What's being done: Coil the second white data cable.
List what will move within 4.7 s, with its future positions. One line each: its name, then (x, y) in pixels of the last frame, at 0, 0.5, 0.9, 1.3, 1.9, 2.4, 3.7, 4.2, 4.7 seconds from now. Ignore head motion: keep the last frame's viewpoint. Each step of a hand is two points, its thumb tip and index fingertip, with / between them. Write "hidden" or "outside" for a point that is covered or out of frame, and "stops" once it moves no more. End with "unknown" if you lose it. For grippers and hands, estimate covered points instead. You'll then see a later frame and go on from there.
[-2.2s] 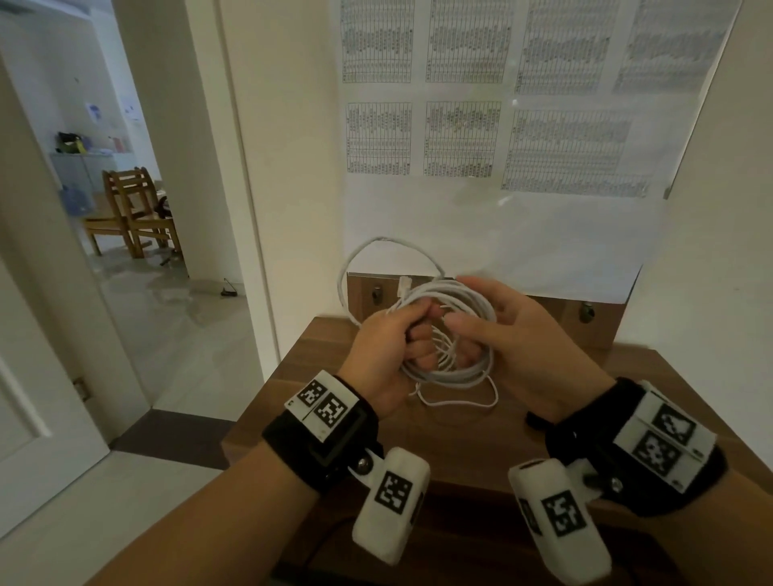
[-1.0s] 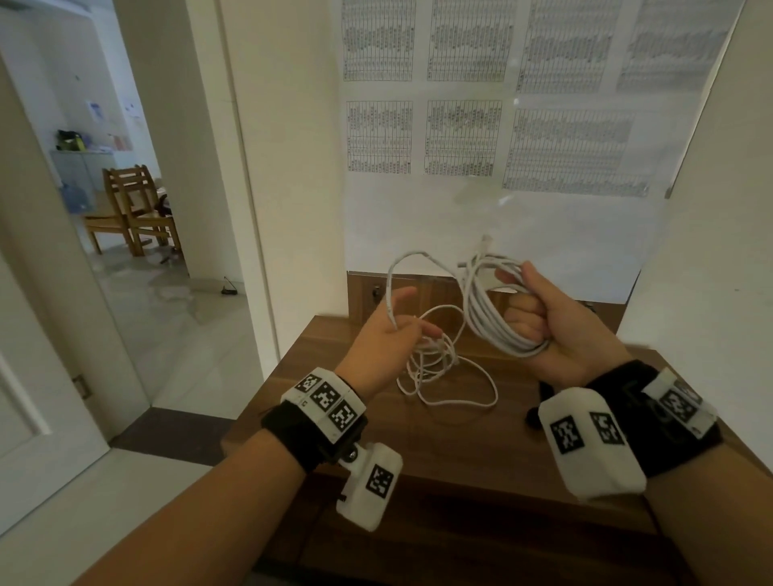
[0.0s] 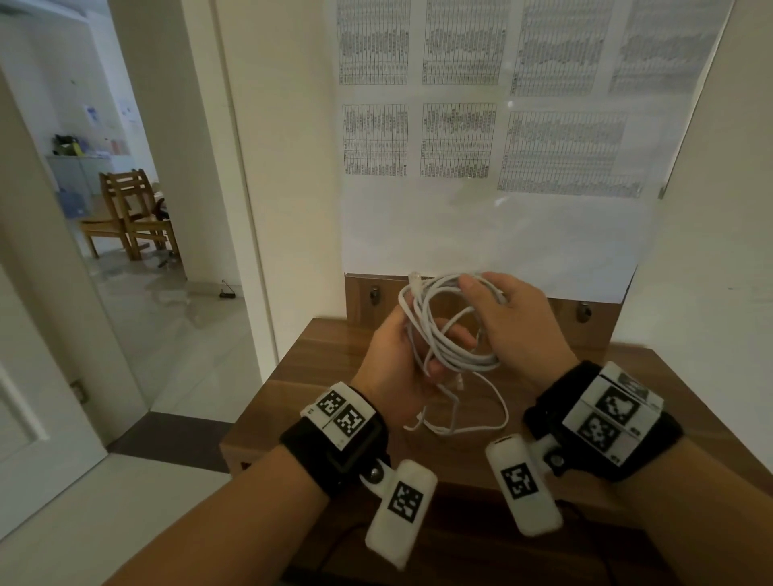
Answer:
white data cable: (449, 324) (451, 330) (445, 332) (444, 289) (364, 222) (399, 313) (351, 226) (243, 190) (222, 206)
left hand: (417, 287)/(471, 323) (451, 296)/(466, 322) (435, 278)/(421, 320) (402, 236)/(410, 279) (310, 161)/(321, 202) (397, 284)/(385, 301) (351, 201)/(351, 225) (225, 162)/(214, 174) (203, 181)/(189, 199)
right hand: (465, 273)/(460, 292) (457, 283)/(472, 330) (452, 272)/(441, 304) (488, 271)/(409, 303) (464, 313)/(479, 336) (488, 288)/(480, 280) (445, 326)/(439, 327) (533, 302)/(526, 310) (564, 324)/(568, 323)

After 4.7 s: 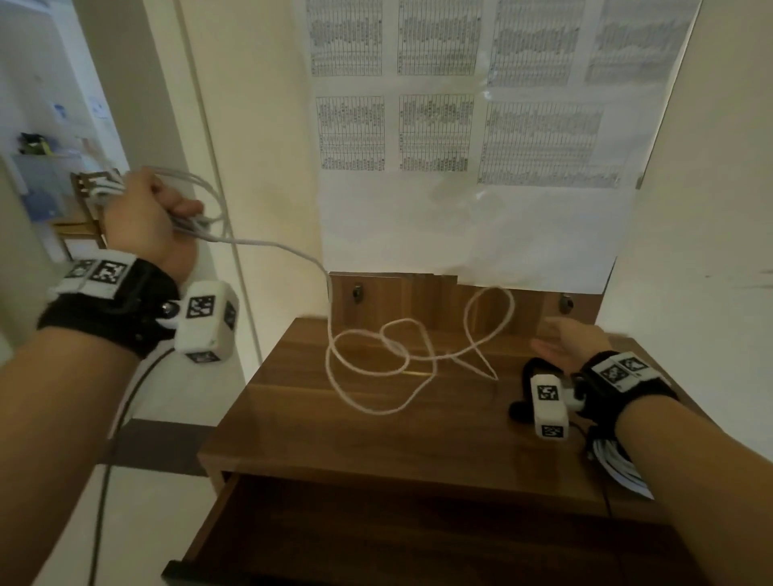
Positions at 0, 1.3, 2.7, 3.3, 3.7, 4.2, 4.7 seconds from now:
white data cable: (187, 205) (399, 329) (424, 315) (405, 280) (403, 285) (409, 282) (395, 293)
left hand: (165, 180)/(149, 198) (382, 284)/(359, 313) (408, 291)/(389, 316) (378, 259)/(380, 290) (393, 254)/(392, 248) (374, 258)/(423, 269) (379, 273)/(368, 292)
right hand: (545, 317)/(550, 316) (447, 283)/(431, 284) (418, 287)/(388, 296) (464, 238)/(399, 265) (420, 252)/(393, 266) (428, 252)/(403, 270) (407, 262)/(399, 281)

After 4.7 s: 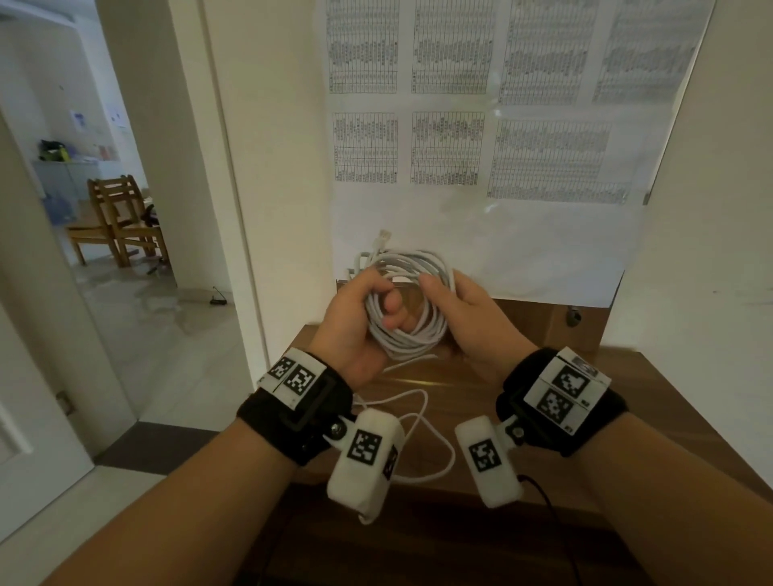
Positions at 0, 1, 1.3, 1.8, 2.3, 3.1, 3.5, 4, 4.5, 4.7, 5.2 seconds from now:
white data cable: (408, 302) (387, 277) (375, 287) (381, 334) (387, 322) (348, 256) (380, 338) (393, 346) (381, 314) (366, 285) (355, 242)
left hand: (393, 282)/(384, 300) (346, 211)/(338, 260) (347, 212)/(330, 265) (404, 303)/(367, 326) (377, 252)/(396, 293) (313, 203)/(307, 237) (408, 307)/(381, 326) (407, 298)/(417, 324) (386, 272)/(390, 281) (365, 253)/(376, 264) (338, 199)/(336, 218)
right hand: (421, 273)/(412, 291) (423, 318)/(444, 344) (451, 315)/(459, 336) (455, 280)/(450, 269) (395, 308)/(392, 308) (426, 341)/(451, 372) (436, 305)/(455, 308) (419, 280)/(420, 279) (365, 357)/(363, 285) (363, 373)/(381, 298) (392, 372)/(409, 370)

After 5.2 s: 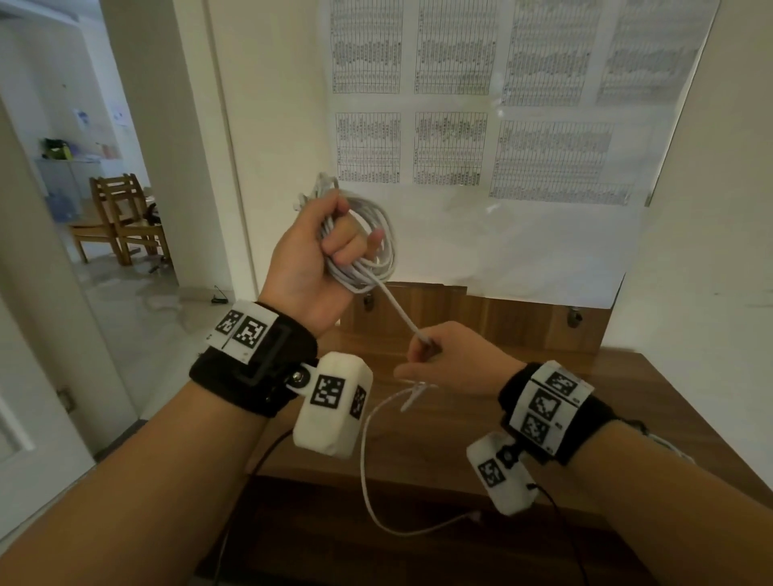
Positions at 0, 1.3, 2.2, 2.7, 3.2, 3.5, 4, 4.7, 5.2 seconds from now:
white data cable: (358, 242) (394, 355) (398, 335) (385, 336) (421, 335) (422, 336) (380, 315) (384, 290) (401, 310)
left hand: (342, 199)/(340, 217) (419, 359)/(410, 369) (396, 296)/(399, 312) (399, 301)/(402, 312) (415, 294)/(440, 313) (418, 298)/(435, 316) (359, 267)/(360, 283) (357, 241)/(355, 263) (387, 270)/(372, 289)
right hand: (394, 372)/(411, 370) (467, 295)/(470, 293) (449, 267)/(458, 285) (453, 294)/(424, 269) (438, 280)/(430, 256) (444, 288)/(448, 282) (489, 286)/(469, 270) (453, 281)/(455, 299) (456, 282)/(448, 293)

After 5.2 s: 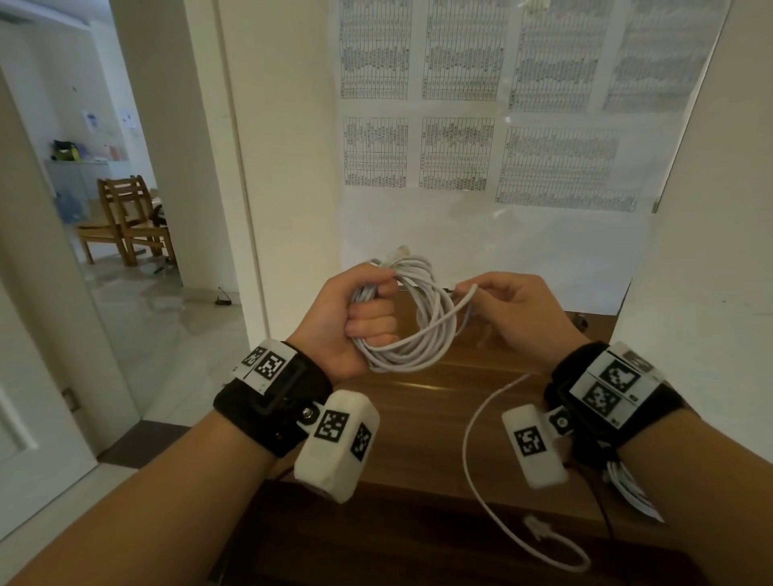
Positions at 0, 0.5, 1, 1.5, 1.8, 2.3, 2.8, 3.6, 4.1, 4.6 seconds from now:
white data cable: (408, 314) (417, 326) (414, 315) (420, 317) (420, 320) (423, 325) (407, 284) (364, 282) (420, 358) (405, 313)
left hand: (395, 274)/(381, 294) (407, 297)/(396, 316) (402, 296)/(396, 313) (411, 297)/(418, 296) (413, 286)/(396, 310) (414, 287)/(419, 305) (376, 235)/(375, 264) (385, 274)/(380, 302) (414, 296)/(422, 341) (372, 257)/(380, 288)
right hand: (463, 288)/(455, 298) (446, 281)/(428, 310) (479, 268)/(451, 283) (453, 300)/(456, 269) (446, 281)/(427, 282) (429, 295)/(428, 316) (403, 330)/(402, 304) (397, 432)/(371, 371) (444, 295)/(442, 293) (457, 324)/(464, 319)

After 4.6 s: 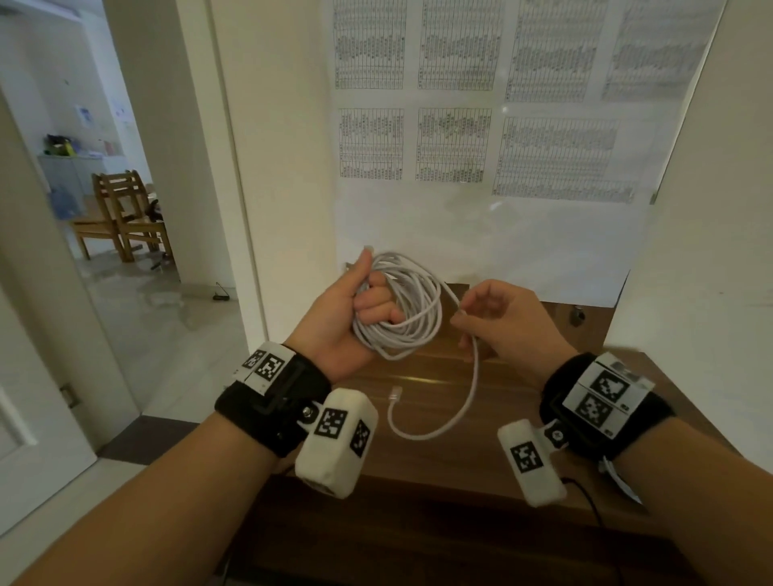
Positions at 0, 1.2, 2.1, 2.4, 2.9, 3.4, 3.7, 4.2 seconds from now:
white data cable: (400, 306) (392, 296) (396, 304) (423, 338) (449, 368) (465, 366) (456, 343) (479, 364)
left hand: (367, 250)/(374, 281) (355, 251)/(358, 277) (390, 257)/(403, 298) (414, 280)/(414, 314) (454, 292)/(436, 336) (452, 288)/(442, 337) (423, 277)/(425, 318) (462, 298)/(460, 341)
right hand: (453, 317)/(460, 312) (500, 288)/(476, 298) (404, 338)/(407, 335) (430, 312)/(449, 253) (446, 350)/(430, 331) (457, 312)/(451, 325) (476, 292)/(449, 294) (494, 301)/(477, 297)

